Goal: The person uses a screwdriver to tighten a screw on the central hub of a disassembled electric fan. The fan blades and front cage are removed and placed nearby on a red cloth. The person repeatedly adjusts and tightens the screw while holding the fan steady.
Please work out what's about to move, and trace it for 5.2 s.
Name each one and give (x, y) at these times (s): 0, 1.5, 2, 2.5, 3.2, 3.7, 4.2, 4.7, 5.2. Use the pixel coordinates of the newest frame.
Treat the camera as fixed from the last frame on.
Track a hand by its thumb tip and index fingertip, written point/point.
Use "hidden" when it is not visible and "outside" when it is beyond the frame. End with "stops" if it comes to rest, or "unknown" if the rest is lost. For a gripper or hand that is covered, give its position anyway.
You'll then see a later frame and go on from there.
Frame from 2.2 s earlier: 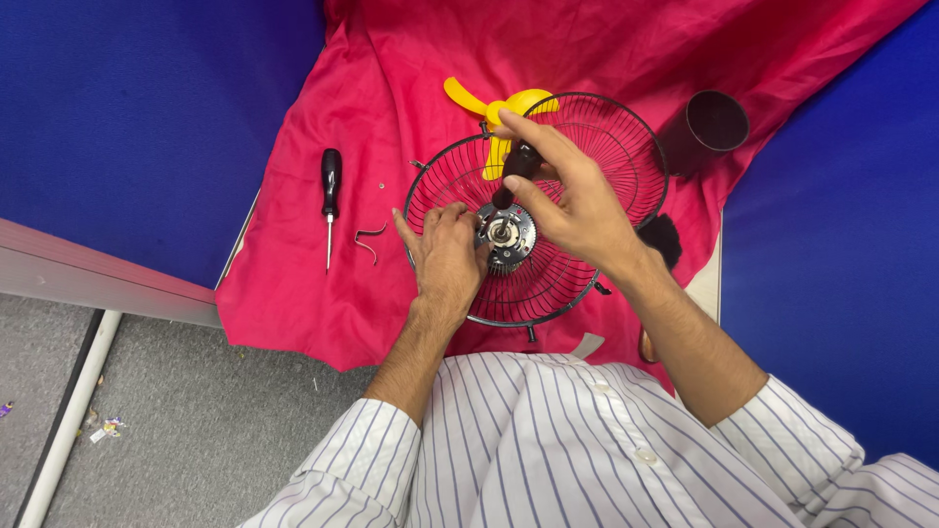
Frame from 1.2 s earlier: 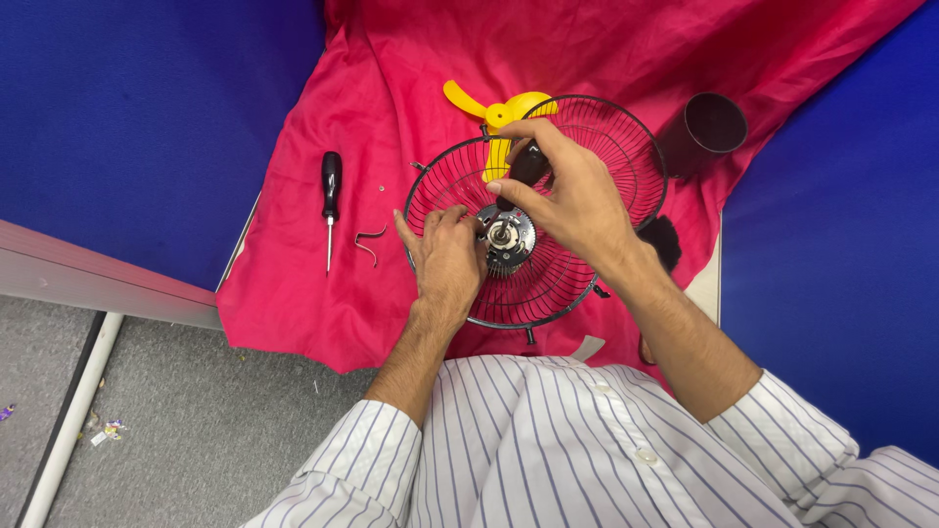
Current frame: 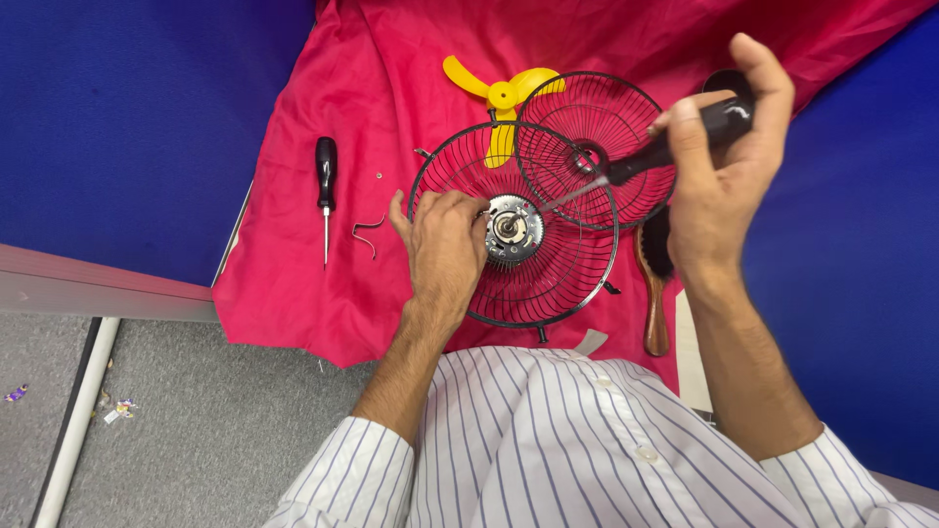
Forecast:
large black-handled screwdriver: (660, 153) (584, 215) (589, 205) (561, 204) (583, 147) (550, 176) (547, 171) (540, 175) (520, 177)
left hand: (487, 217)/(486, 207) (509, 250)/(501, 209) (513, 255)/(505, 212) (516, 250)/(501, 211) (519, 247)/(501, 208) (519, 247)/(501, 208) (518, 249)/(503, 210) (515, 243)/(502, 209) (514, 238)/(502, 208)
right hand: (671, 105)/(724, 44) (526, 226)/(533, 217) (525, 231)/(529, 203) (523, 227)/(527, 209) (578, 93)/(611, 89) (539, 137)/(564, 134) (539, 125)/(559, 122) (524, 143)/(545, 137) (501, 142)/(518, 130)

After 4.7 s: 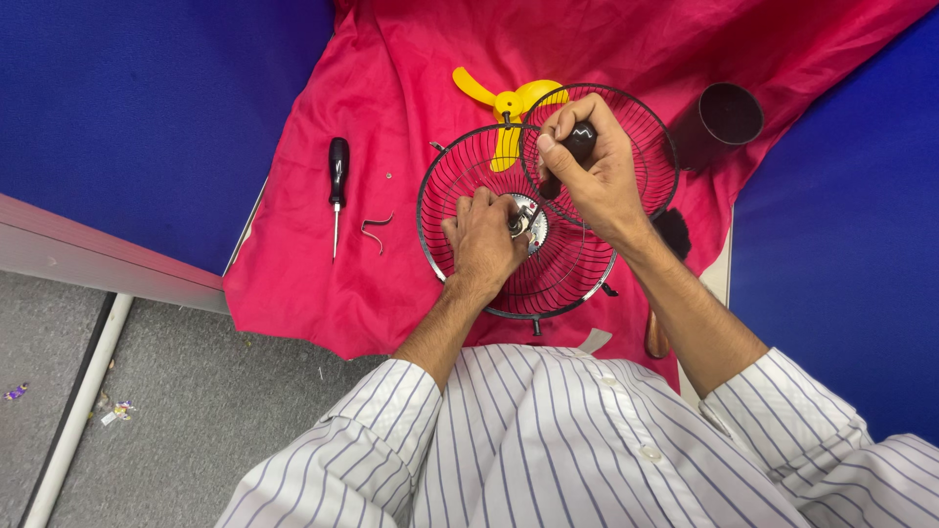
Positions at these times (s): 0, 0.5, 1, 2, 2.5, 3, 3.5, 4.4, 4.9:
large black-handled screwdriver: (558, 173) (538, 174) (560, 173) (545, 165) (527, 159) (542, 168) (591, 170) (579, 185) (585, 192)
right hand: (543, 142)/(564, 137) (521, 140)/(538, 129) (555, 143)/(578, 109) (528, 143)/(546, 110) (507, 160)/(513, 104) (525, 170)/(531, 108) (581, 150)/(617, 88) (567, 177)/(600, 120) (574, 182)/(611, 130)

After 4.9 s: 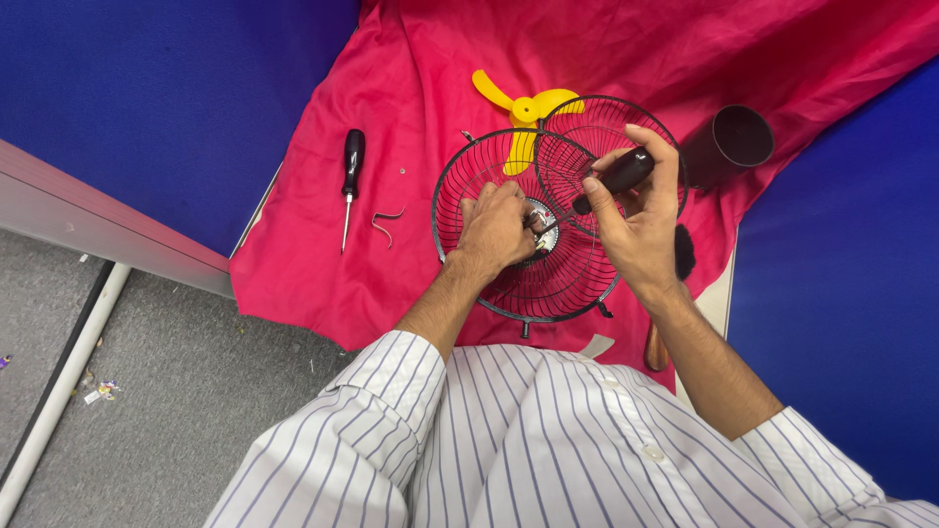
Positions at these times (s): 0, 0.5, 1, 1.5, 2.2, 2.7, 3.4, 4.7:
large black-handled screwdriver: (597, 192) (585, 192) (587, 187) (590, 191) (589, 184) (595, 180) (598, 182) (612, 171)
right hand: (587, 182)/(628, 132) (574, 192)/(606, 127) (605, 187)/(626, 133) (586, 184)/(615, 135) (583, 181)/(616, 128) (594, 179)/(625, 119) (590, 191)/(620, 135) (595, 175)/(633, 111)

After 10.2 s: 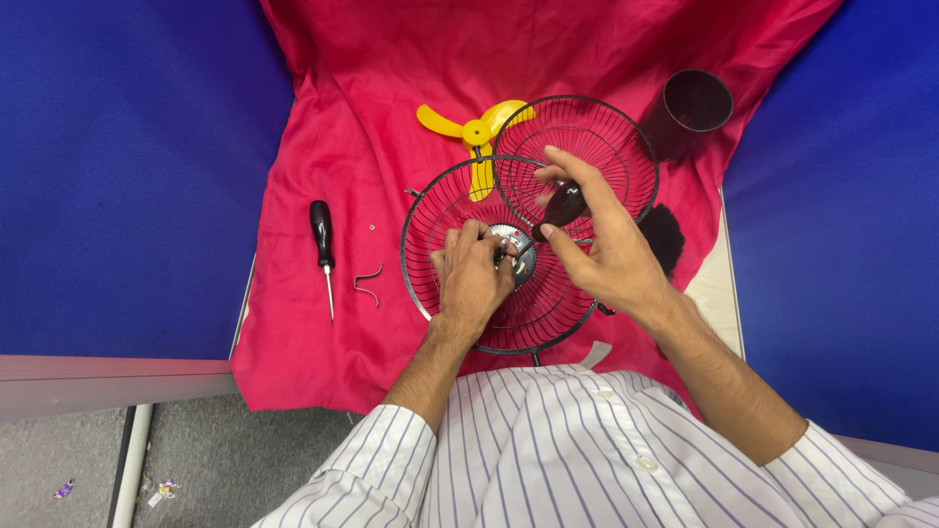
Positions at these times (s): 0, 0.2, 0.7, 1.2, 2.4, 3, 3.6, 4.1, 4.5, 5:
large black-handled screwdriver: (553, 217) (552, 219) (559, 213) (552, 222) (550, 224) (557, 217) (608, 218) (642, 229) (633, 229) (629, 226)
small silver nut: (371, 226) (371, 226) (371, 226) (371, 226) (371, 226) (371, 226) (371, 226) (378, 227) (381, 228) (483, 222)
left hand: (508, 265)/(505, 249) (509, 266)/(506, 250) (507, 267)/(504, 248) (508, 264)/(503, 246) (510, 264)/(504, 248) (511, 264)/(503, 248) (513, 261)/(507, 242) (379, 214)/(375, 202) (379, 233)/(371, 228) (476, 223)/(470, 215)
right hand: (541, 235)/(552, 158) (530, 232)/(545, 162) (545, 224)/(563, 148) (534, 234)/(545, 167) (530, 238)/(545, 170) (542, 228)/(561, 157) (603, 217)/(638, 155) (652, 218)/(696, 175) (642, 223)/(684, 180) (636, 221)/(681, 177)

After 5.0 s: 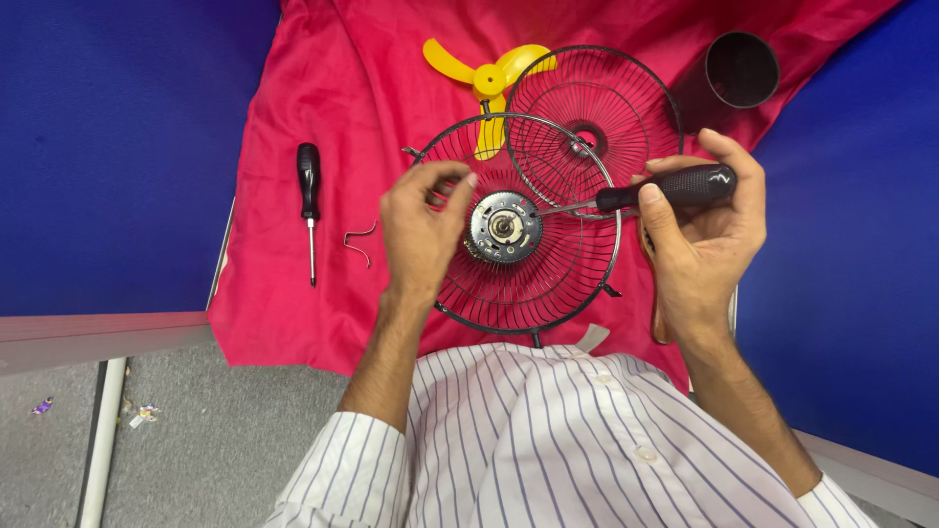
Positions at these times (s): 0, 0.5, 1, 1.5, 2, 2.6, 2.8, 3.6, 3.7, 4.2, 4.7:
large black-handled screwdriver: (635, 195) (631, 220) (622, 224) (620, 196) (531, 181) (506, 183) stops
small silver nut: (472, 179) (491, 206) (502, 202) (504, 198) hidden hidden hidden hidden hidden hidden hidden
left hand: (465, 179)/(459, 170) (495, 208)/(485, 196) (495, 206)/(495, 195) (498, 202)/(498, 194) (495, 190)/(487, 179) (481, 203)/(466, 184) (486, 211)/(476, 189) (495, 218)/(483, 196) (491, 214)/(482, 191) (478, 217)/(480, 207) (478, 213)/(475, 205)
right hand: (643, 189)/(702, 142) (640, 216)/(694, 161) (627, 223)/(676, 169) (604, 146)/(641, 87) (503, 194)/(511, 174) (477, 201)/(483, 171) (487, 204)/(488, 174) (491, 211)/(482, 178) (495, 206)/(483, 172) (490, 205)/(486, 168) (486, 208)/(486, 170)

